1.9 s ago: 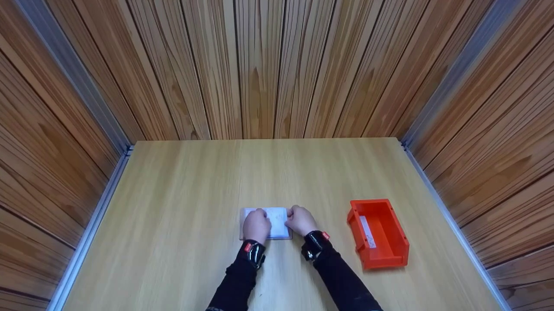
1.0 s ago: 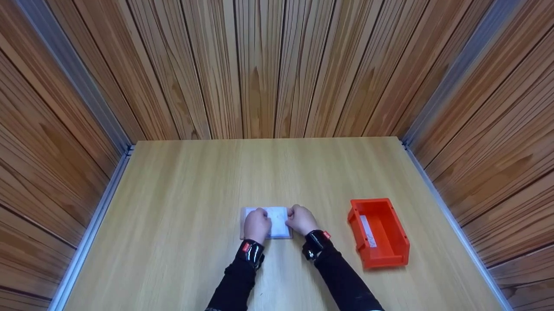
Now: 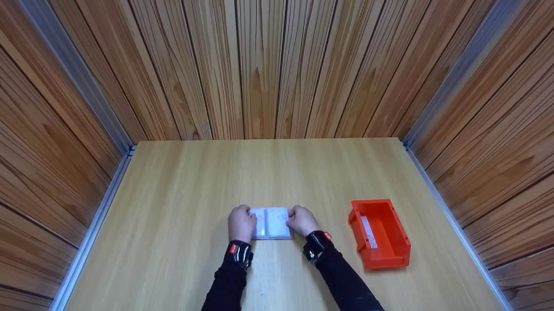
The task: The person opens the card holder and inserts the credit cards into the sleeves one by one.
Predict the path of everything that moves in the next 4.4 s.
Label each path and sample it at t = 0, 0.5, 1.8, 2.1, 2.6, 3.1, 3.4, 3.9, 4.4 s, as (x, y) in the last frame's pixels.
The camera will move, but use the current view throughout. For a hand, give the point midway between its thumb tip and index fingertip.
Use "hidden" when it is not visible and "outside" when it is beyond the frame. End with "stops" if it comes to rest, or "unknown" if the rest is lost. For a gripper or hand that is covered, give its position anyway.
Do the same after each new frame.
right hand: (294, 221) (294, 220) (293, 219) (291, 214) (287, 209) (285, 210) (284, 210) (285, 209) (282, 205)

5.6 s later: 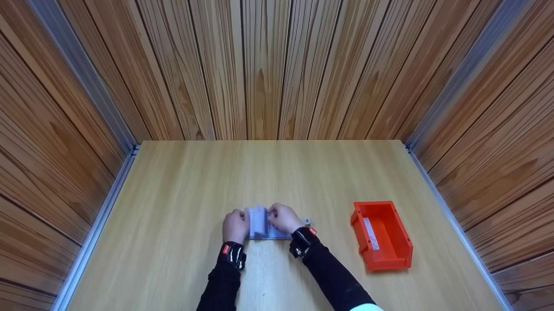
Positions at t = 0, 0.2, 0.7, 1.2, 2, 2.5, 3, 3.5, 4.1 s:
right hand: (274, 216) (273, 217) (272, 220) (272, 220) (292, 207) (308, 199) (326, 196) (353, 197) (372, 210)

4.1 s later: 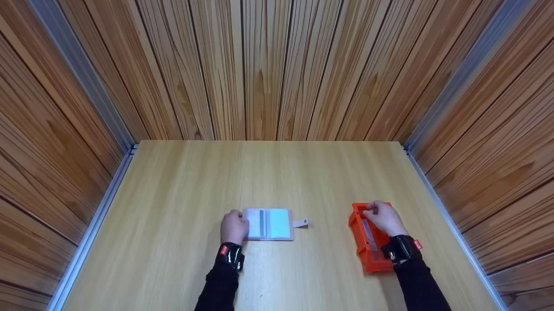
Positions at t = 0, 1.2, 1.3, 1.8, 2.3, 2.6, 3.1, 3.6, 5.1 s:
pale pink credit card: (368, 232) (368, 232) (367, 232) (368, 231) (369, 229) (369, 228) (371, 226) (373, 221) (359, 199)
right hand: (370, 211) (370, 227) (371, 227) (371, 228) (373, 225) (374, 224) (377, 221) (383, 215) (370, 192)

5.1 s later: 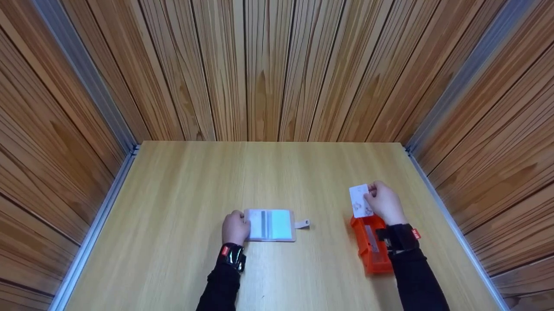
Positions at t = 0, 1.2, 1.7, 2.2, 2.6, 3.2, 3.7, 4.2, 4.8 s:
pale pink credit card: (361, 200) (322, 203) (309, 208) (295, 216) (286, 220) (277, 224) (275, 225) (274, 224) (272, 222)
right hand: (372, 193) (332, 196) (319, 202) (305, 209) (296, 213) (288, 217) stops

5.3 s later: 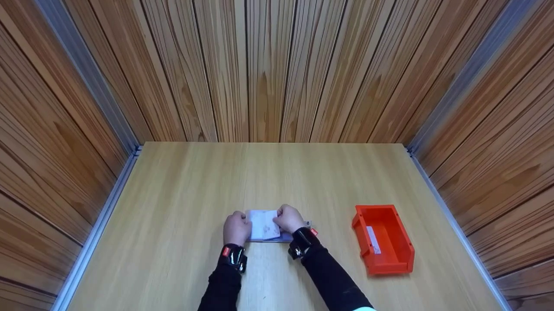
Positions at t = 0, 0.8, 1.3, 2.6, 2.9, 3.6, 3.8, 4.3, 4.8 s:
right hand: (281, 220) (279, 219) (277, 220) (273, 219) (273, 220) (276, 217) (278, 218) (285, 215) (290, 213)

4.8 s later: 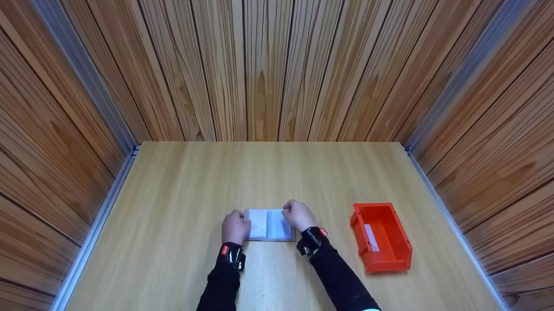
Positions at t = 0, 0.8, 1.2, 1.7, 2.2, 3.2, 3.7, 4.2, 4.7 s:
right hand: (288, 211) (312, 199) (321, 197) (338, 195) (361, 197) (375, 223) (374, 228) stops

